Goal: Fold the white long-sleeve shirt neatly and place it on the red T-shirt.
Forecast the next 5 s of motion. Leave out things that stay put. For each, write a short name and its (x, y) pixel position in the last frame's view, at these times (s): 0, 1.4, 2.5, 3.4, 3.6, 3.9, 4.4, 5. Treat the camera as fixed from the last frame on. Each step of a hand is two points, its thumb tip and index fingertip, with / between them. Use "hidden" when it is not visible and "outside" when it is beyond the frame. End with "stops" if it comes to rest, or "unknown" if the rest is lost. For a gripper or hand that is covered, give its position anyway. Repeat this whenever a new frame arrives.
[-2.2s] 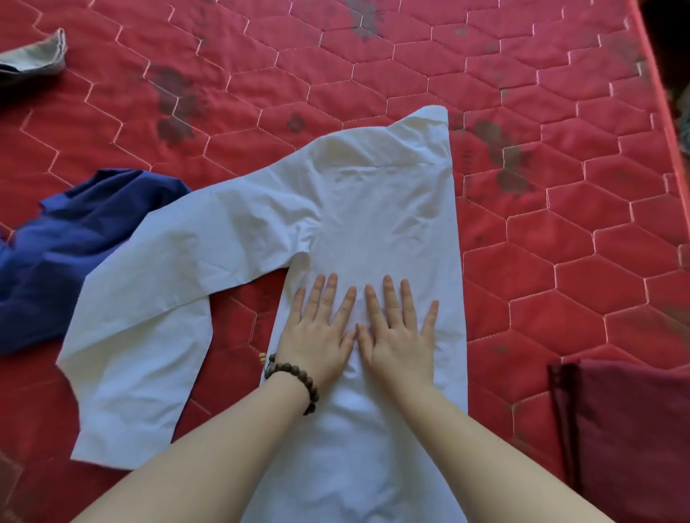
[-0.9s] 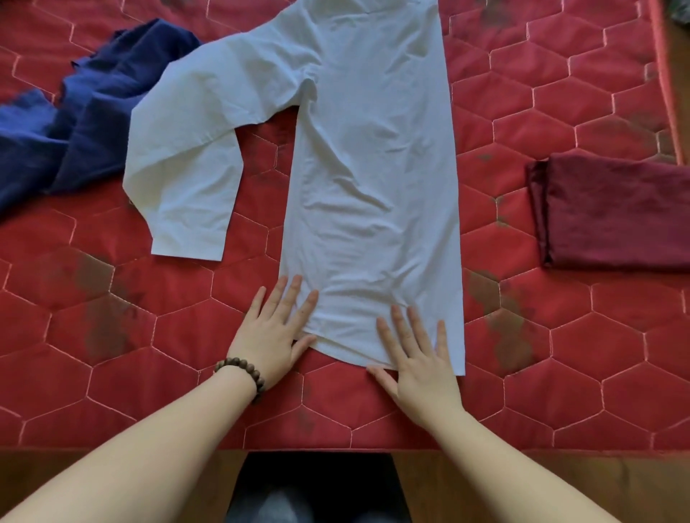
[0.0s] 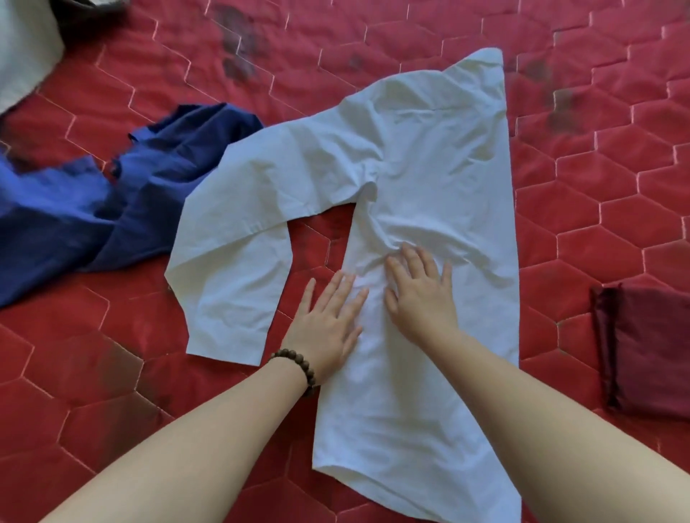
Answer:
white long-sleeve shirt: (410, 232) (414, 179) (399, 159) (346, 136) (336, 158) (358, 178) (394, 134) (351, 169)
left hand: (358, 325)/(360, 282) (149, 262)/(152, 222) (199, 234)/(192, 189) (93, 216)/(77, 228) (63, 204)/(46, 213) (183, 216)/(166, 188) (189, 222)/(150, 193) (187, 222)/(143, 191)
right hand: (389, 284)/(389, 252) (246, 227)/(227, 179) (271, 175)/(241, 143) (227, 141)/(229, 131) (227, 177)/(217, 163) (184, 229)/(174, 197) (307, 97)/(310, 46) (213, 143)/(227, 154)

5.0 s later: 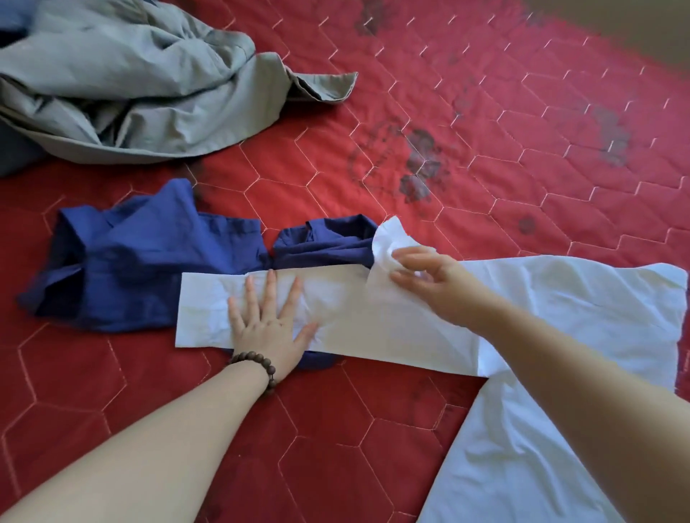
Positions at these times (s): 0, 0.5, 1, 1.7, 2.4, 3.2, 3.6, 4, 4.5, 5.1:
white long-sleeve shirt: (528, 372) (534, 372) (534, 388) (524, 377) (529, 377) (523, 383) (503, 377) (532, 406) (593, 449) (544, 430)
left hand: (315, 317)/(291, 273) (374, 260)/(355, 220) (220, 320)/(213, 304) (195, 303)/(169, 276) (264, 298)/(257, 260) (217, 297)/(169, 296) (201, 299)/(186, 300) (245, 263)/(268, 275) (480, 395)/(449, 324) (515, 386)/(529, 337)
right hand: (389, 275)/(393, 284) (363, 367)/(348, 344) (379, 359)/(386, 295) (380, 325)/(388, 283) (386, 371)/(371, 326) (327, 314)/(338, 275) (254, 341)/(261, 292) (254, 309)/(268, 251) outside outside

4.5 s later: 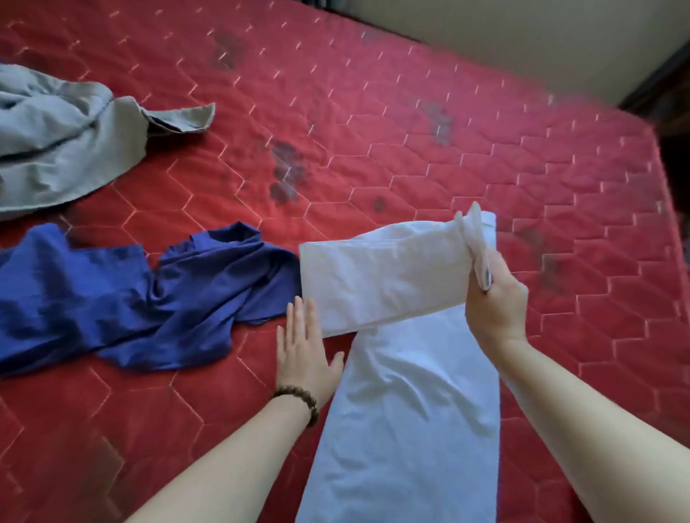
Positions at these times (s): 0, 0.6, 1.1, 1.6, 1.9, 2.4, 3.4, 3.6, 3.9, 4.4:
white long-sleeve shirt: (415, 356) (420, 362) (426, 359) (428, 355) (432, 351) (429, 359) (434, 374) (434, 374) (435, 345) (471, 343)
left hand: (341, 344)/(303, 295) (382, 332)/(381, 290) (364, 339)/(378, 301) (370, 336)/(374, 299) (375, 332)/(382, 301) (398, 341)/(386, 303) (475, 331)/(474, 299) (472, 332)/(469, 299) (516, 355)/(518, 340) (574, 326)/(547, 326)
right hand: (480, 262)/(469, 251) (589, 363)/(627, 349) (447, 293)/(457, 263) (439, 276)/(453, 282) (389, 261)/(401, 257) (475, 291)/(493, 292) (533, 347)/(536, 322) (570, 369)/(582, 345) (589, 375)/(639, 382) (543, 348)/(544, 318)

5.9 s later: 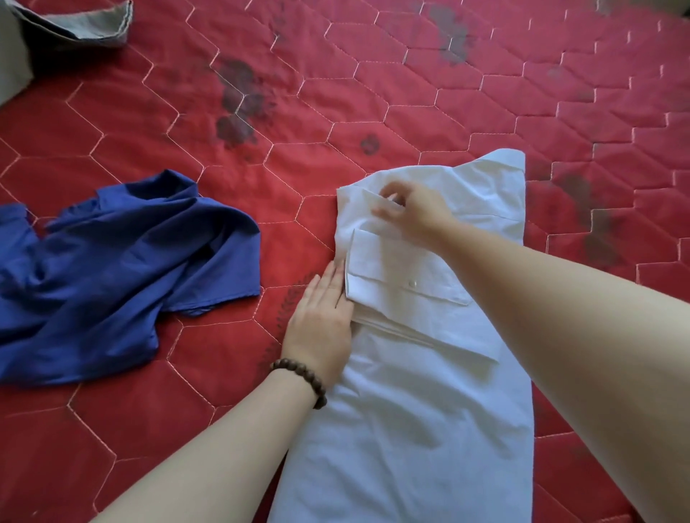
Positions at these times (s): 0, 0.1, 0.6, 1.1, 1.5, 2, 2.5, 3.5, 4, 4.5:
white long-sleeve shirt: (426, 356) (423, 356) (411, 349) (398, 346) (389, 345) (389, 345) (389, 345) (389, 345) (389, 345) (406, 333)
left hand: (337, 322)/(346, 293) (345, 322)/(346, 288) (391, 306)/(372, 253) (395, 324)/(391, 290) (413, 298)/(413, 255) (418, 304)/(407, 251) (354, 395)/(340, 340) outside (397, 366)/(382, 305) (389, 355)/(371, 296)
right hand: (376, 210)/(381, 210) (408, 207)/(411, 197) (482, 293)/(509, 260) (495, 255)/(484, 244) (419, 304)/(422, 263) (463, 297)/(480, 259) (486, 405)/(503, 360) outside (425, 360)/(454, 312) (400, 307)/(408, 270)

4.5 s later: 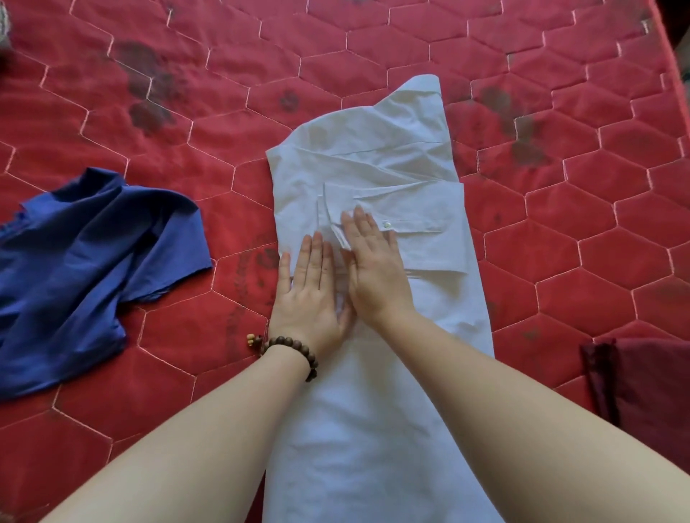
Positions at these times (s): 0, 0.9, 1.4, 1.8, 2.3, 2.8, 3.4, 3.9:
white long-sleeve shirt: (377, 280) (372, 290) (372, 290) (372, 290) (372, 290) (382, 255) (370, 242) (359, 381)
left hand: (347, 292)/(320, 245) (346, 296)/(337, 251) (363, 332)/(347, 277) outside/(324, 478) outside (326, 455)/(303, 424) (297, 377)/(302, 388) outside
right hand: (346, 246)/(347, 211) (409, 235)/(429, 197) (372, 353)/(380, 312) outside/(436, 464) outside/(515, 514) (533, 434)/(508, 420) (474, 374)/(466, 385) outside

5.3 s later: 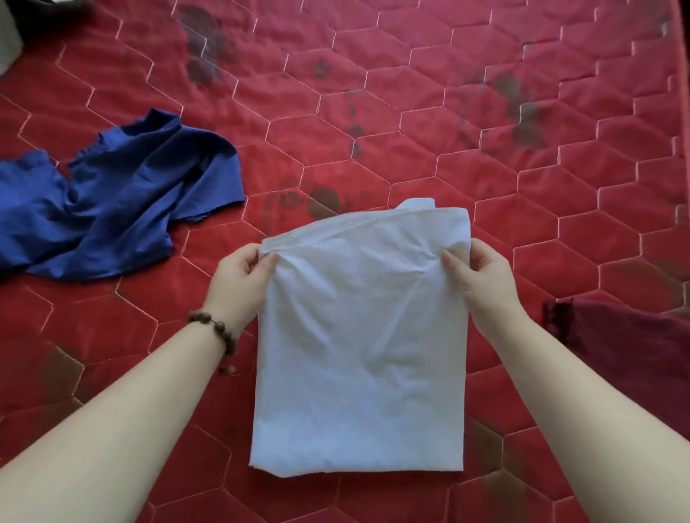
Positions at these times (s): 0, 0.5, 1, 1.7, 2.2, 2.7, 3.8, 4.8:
white long-sleeve shirt: (363, 340) (351, 337) (356, 336) (437, 273) (438, 286) (354, 315) (346, 329) (347, 320)
left hand: (274, 253)/(279, 263) (269, 239)/(264, 262) (405, 323)/(468, 288) (461, 206)/(473, 200) (362, 246)/(375, 252) (258, 258)/(271, 260) (325, 281)/(317, 242) (291, 375)/(319, 344)
right hand: (443, 254)/(439, 255) (426, 243)/(425, 248) (424, 336)/(450, 339) (569, 328)/(581, 329) (435, 398)/(432, 374) (299, 414)/(293, 407) (340, 297)/(332, 264) (425, 367)/(394, 341)

